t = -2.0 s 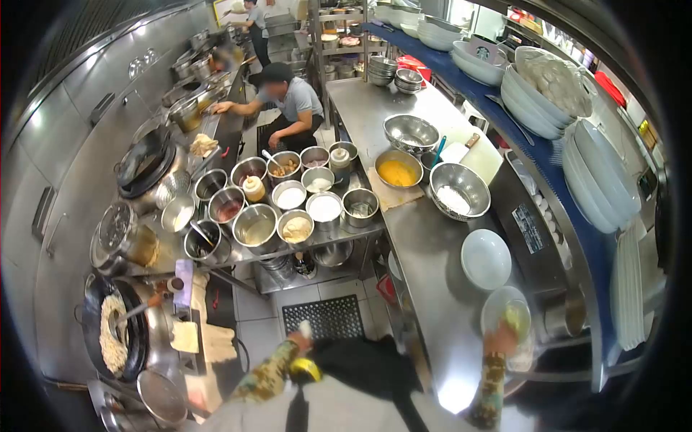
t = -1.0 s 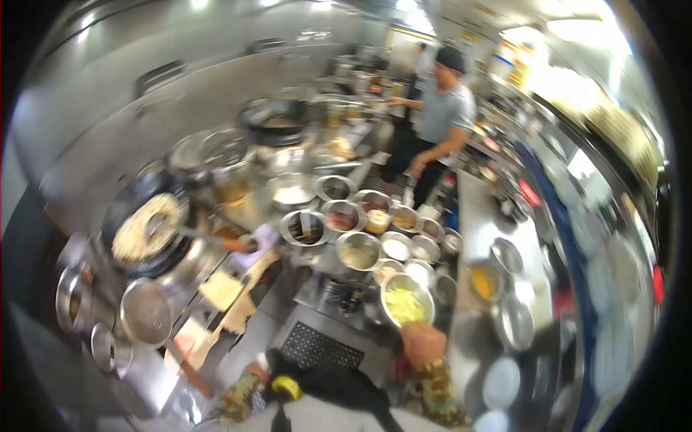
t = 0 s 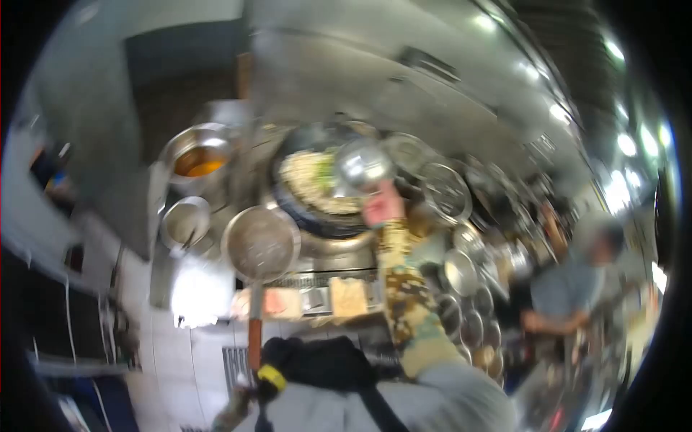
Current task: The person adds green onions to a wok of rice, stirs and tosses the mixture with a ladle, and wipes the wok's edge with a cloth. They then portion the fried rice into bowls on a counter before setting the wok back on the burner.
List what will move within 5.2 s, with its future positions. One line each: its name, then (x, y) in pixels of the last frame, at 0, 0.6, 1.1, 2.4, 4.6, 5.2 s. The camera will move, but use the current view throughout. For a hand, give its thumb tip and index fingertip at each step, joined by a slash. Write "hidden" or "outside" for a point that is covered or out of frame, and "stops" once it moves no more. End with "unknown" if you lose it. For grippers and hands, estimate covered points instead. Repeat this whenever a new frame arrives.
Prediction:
small steel bowl: (364, 165) (490, 356) outside hidden hidden hidden
steel ladle with wooden handle: (349, 194) (349, 194) (349, 194) (370, 226) (362, 222) (352, 199)
black wok: (322, 175) (322, 175) (322, 175) (322, 175) (329, 195) (329, 173)
white cloth: hidden hidden (379, 395) (337, 240) (330, 260) (340, 232)
left hand: (258, 373)/(247, 371) (315, 356)/(307, 346) (370, 407)/(368, 396) (334, 223)/(345, 230) (345, 259)/(340, 259) (341, 217)/(348, 223)
right hand: (389, 180)/(383, 187) (488, 375)/(484, 373) outside (402, 281)/(405, 257) (435, 275)/(428, 251) (443, 221)/(448, 206)

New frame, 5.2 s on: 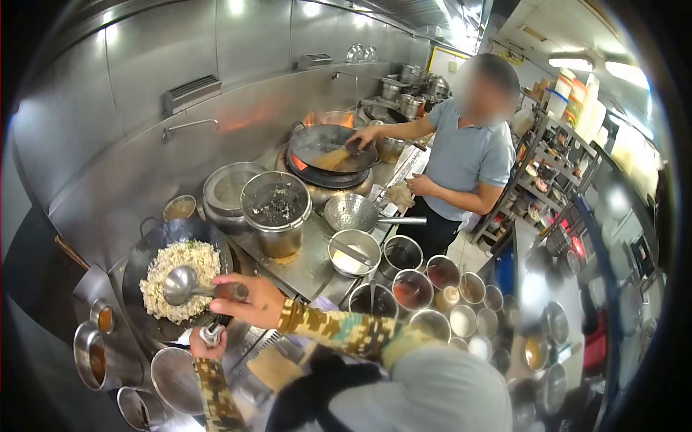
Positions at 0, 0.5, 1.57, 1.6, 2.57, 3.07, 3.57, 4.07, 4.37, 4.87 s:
steel ladle with wooden handle: (201, 289) (133, 240) (155, 275) (154, 283) (154, 275) (146, 275) (156, 266) (141, 285) (135, 282) (144, 303)
black wok: (176, 276) (168, 281) (160, 290) (159, 292) (160, 299) (167, 307) (177, 316) (165, 298) (162, 298) (159, 302)
white cloth: (208, 335) (201, 334) (199, 334) (198, 334) (202, 340) (218, 360) (231, 371) (201, 328) stops
left hand: (197, 323)/(208, 321) (201, 325)/(205, 324) (212, 329)/(210, 326) (214, 330)/(211, 327) (218, 334)/(216, 331) (235, 354)/(228, 350) (232, 362)/(235, 355) (204, 323)/(215, 330) (200, 323)/(211, 329) (199, 324)/(206, 325)
right hand: (220, 306)/(217, 279) (101, 176)/(113, 188) (126, 236)/(134, 238) (129, 245)/(138, 247) (104, 200)/(114, 205) (107, 204)/(115, 207) (118, 203)/(128, 205) (102, 228)/(104, 232) (101, 228)/(104, 230) (107, 256)/(116, 259)

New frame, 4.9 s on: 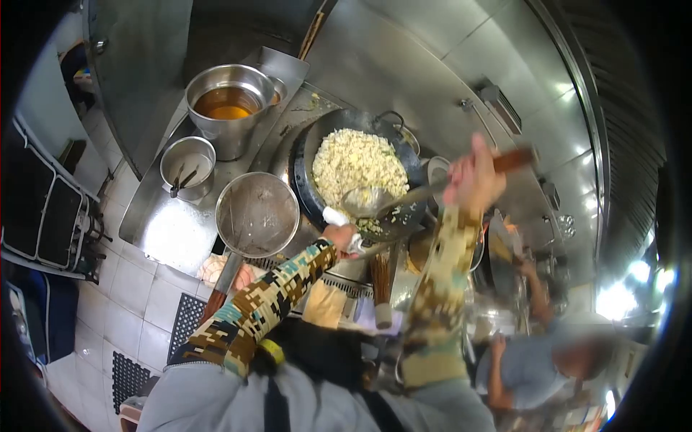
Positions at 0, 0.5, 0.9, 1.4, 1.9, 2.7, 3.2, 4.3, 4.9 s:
steel ladle with wooden handle: (419, 193) (412, 164) (470, 176) (436, 181) (445, 157) (424, 195) (440, 186) (475, 199) (419, 160)
black wok: (362, 176) (364, 176) (373, 177) (370, 178) (376, 176) (364, 185) (366, 201) (368, 186) (364, 176)
white cloth: (342, 226) (341, 226) (341, 226) (335, 228) (342, 229) (335, 242) (325, 271) (342, 237) (335, 225)
left hand: (355, 226)/(355, 233) (355, 229)/(354, 236) (356, 239)/(353, 234) (345, 229)/(346, 232) (353, 232)/(353, 233) (353, 272)/(346, 264) (339, 286)/(339, 284) (352, 243)/(350, 247) (344, 224)/(338, 223)
right hand: (458, 140)/(460, 154) (432, 105)/(432, 114) (480, 111)/(479, 115) (448, 131)/(445, 136) (463, 119)/(461, 116) (486, 138)/(483, 136) (499, 146)/(499, 134) (549, 129)/(546, 139) (449, 108)/(448, 115)

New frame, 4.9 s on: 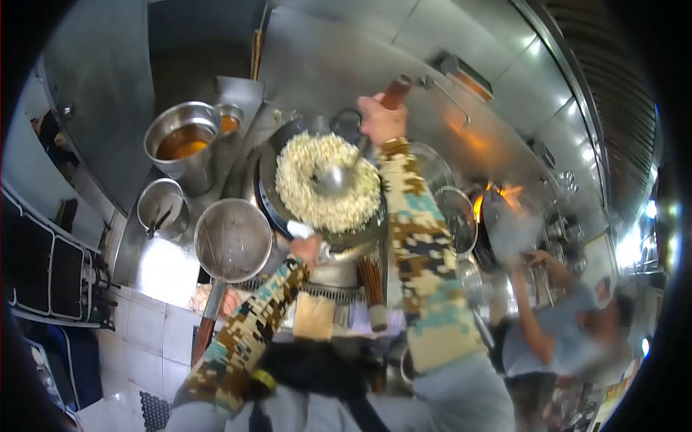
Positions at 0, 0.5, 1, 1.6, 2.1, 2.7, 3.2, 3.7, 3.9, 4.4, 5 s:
steel ladle with wooden handle: (357, 153) (356, 191) (345, 158) (386, 163) (375, 156) (383, 157) (371, 182) (389, 175) (390, 212) (360, 271) (354, 199)
black wok: (325, 181) (323, 180) (320, 181) (332, 180) (330, 180) (332, 181) (323, 200) (320, 225) (325, 221) (322, 193) (341, 186)
white cloth: (307, 237) (310, 236) (308, 236) (308, 240) (310, 239) (307, 237) (305, 270) (297, 300) (325, 264) (309, 237) (317, 243)
left hand: (315, 234)/(310, 234) (325, 238)/(326, 240) (323, 239)/(323, 243) (325, 245)/(325, 243) (319, 239)/(322, 242) (324, 237)/(323, 239) (324, 280)/(323, 280) (317, 300)/(318, 301) (334, 282)/(334, 282) (320, 243)/(322, 243) (331, 242)/(332, 238)
right hand: (375, 89)/(378, 97) (375, 132)/(381, 144) (344, 81)/(353, 87) (396, 113)/(398, 119) (387, 98)/(386, 108) (414, 109)/(415, 110) (426, 120)/(426, 127) (446, 88)/(440, 92) (428, 117)/(427, 132) (373, 348)/(362, 329) (347, 227)/(354, 208)

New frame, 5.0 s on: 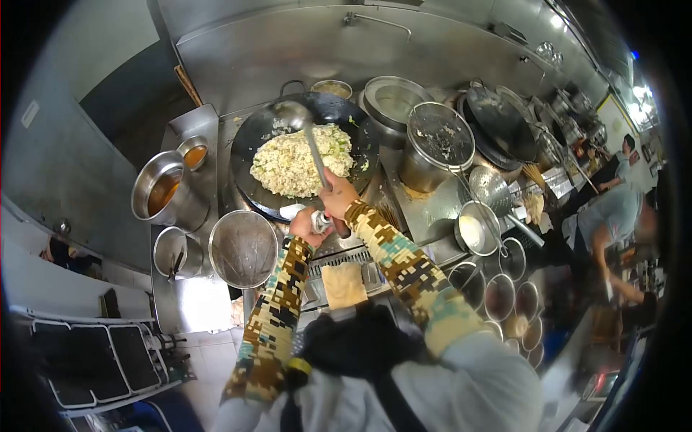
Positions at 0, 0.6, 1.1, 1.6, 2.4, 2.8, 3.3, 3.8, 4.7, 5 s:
steel ladle with wooden handle: (317, 160) (350, 182) (360, 206) (397, 231) (362, 163) (310, 143) (317, 112) (314, 104) (297, 144) (342, 147)
black wok: (304, 154) (307, 153) (297, 171) (294, 196) (287, 158) (294, 154) (295, 154) (295, 154) (302, 178) (303, 189)
white cloth: (308, 216) (305, 215) (303, 232) (303, 251) (298, 212) (300, 214) (299, 215) (298, 215) (308, 248) (320, 233)
left hand: (319, 209)/(321, 205) (323, 215)/(322, 210) (329, 235)/(328, 232) (323, 242)/(326, 238) (307, 209)/(312, 217) (310, 209)/(314, 210) (314, 213)/(315, 211) (316, 214)/(307, 209) (327, 246)/(330, 249) (331, 248)/(333, 250)
right hand: (322, 188)/(323, 168) (400, 212)/(385, 190) (428, 246)/(412, 220) (469, 260)/(453, 237) (401, 206)/(390, 201) (373, 104)/(366, 102) (351, 28)/(356, 38) (350, 19)/(350, 28) (312, 6)/(317, 11) outside

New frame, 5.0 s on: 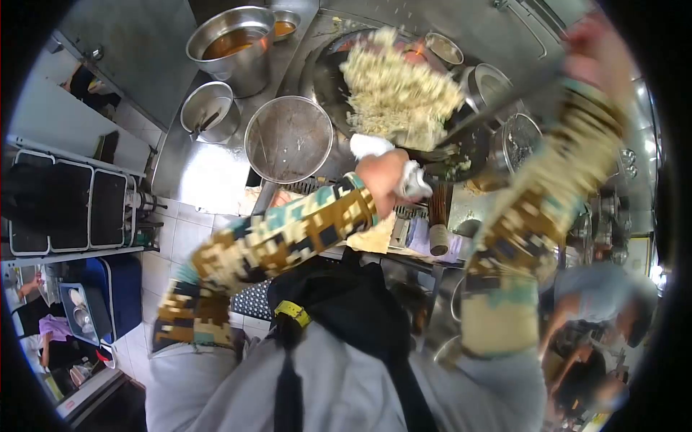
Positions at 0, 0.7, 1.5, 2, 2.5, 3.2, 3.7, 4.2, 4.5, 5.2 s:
steel ladle with wooden handle: (500, 104) (485, 84) (476, 44) (451, 73) (489, 61) (466, 94) (422, 182) (406, 159) (406, 159) (435, 160)
black wok: (400, 113) (394, 102) (397, 81) (400, 80) (389, 114) (406, 105) (405, 89) (432, 107) (427, 102) (408, 81)
white cloth: (391, 164) (369, 162) (370, 131) (374, 132) (347, 200) (377, 177) (380, 142) (383, 137) (374, 130) (386, 140)
left hand: (395, 185)/(393, 189) (378, 162)/(380, 172) (392, 134)/(378, 141) (397, 154)/(394, 144) (379, 203)/(378, 203) (395, 189)/(394, 186) (398, 150)/(399, 149) (401, 134)/(401, 137) (390, 127)/(395, 131) (403, 157)/(404, 149)

